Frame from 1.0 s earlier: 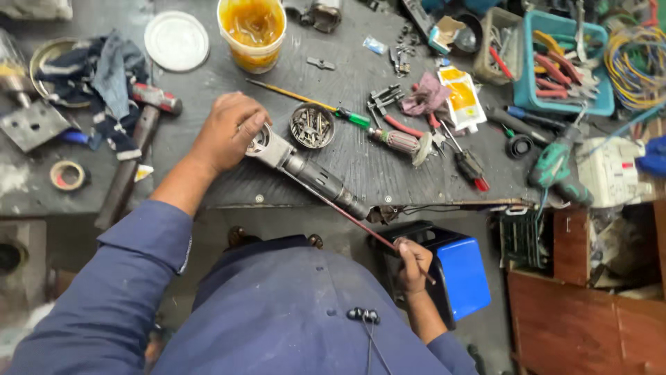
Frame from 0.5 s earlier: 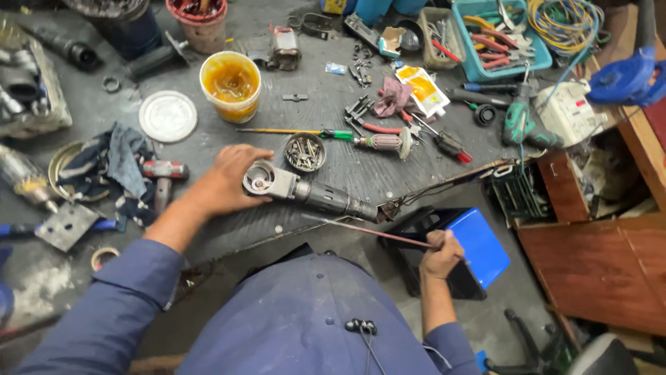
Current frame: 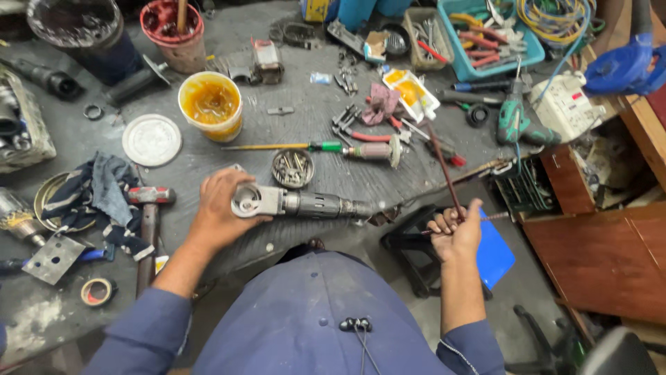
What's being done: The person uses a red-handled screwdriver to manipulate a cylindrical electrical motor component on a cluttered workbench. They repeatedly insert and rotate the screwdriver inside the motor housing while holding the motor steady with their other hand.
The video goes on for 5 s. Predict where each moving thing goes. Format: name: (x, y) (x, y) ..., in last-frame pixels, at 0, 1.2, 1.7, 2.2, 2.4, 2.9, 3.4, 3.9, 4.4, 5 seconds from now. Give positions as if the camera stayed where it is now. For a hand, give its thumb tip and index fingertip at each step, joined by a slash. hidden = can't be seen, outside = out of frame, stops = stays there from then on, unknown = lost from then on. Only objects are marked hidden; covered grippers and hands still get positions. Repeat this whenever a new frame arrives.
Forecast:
red T-handle screwdriver: (446, 175) (402, 128) stops
yellow and white grease pouch: (411, 94) (405, 92) (419, 82) (288, 235) (267, 237) (279, 242) (352, 198) (449, 95) (422, 43) (388, 27)
left hand: (266, 218)/(250, 179) (265, 232)/(222, 192) (216, 225)/(195, 209) (247, 271)/(253, 252) (265, 287)/(276, 263) (267, 286)/(273, 254) (271, 245)/(254, 211) (279, 208)/(260, 175) (259, 217)/(244, 194) (252, 223)/(221, 195)
right hand: (481, 196)/(458, 216) (398, 102)/(418, 75) (410, 94)/(435, 72) (302, 245)/(299, 232) (288, 250)/(283, 239) (293, 259)/(285, 245) (361, 213)/(357, 192) (450, 103)/(458, 90) (425, 54)/(435, 39) (392, 33)/(403, 15)

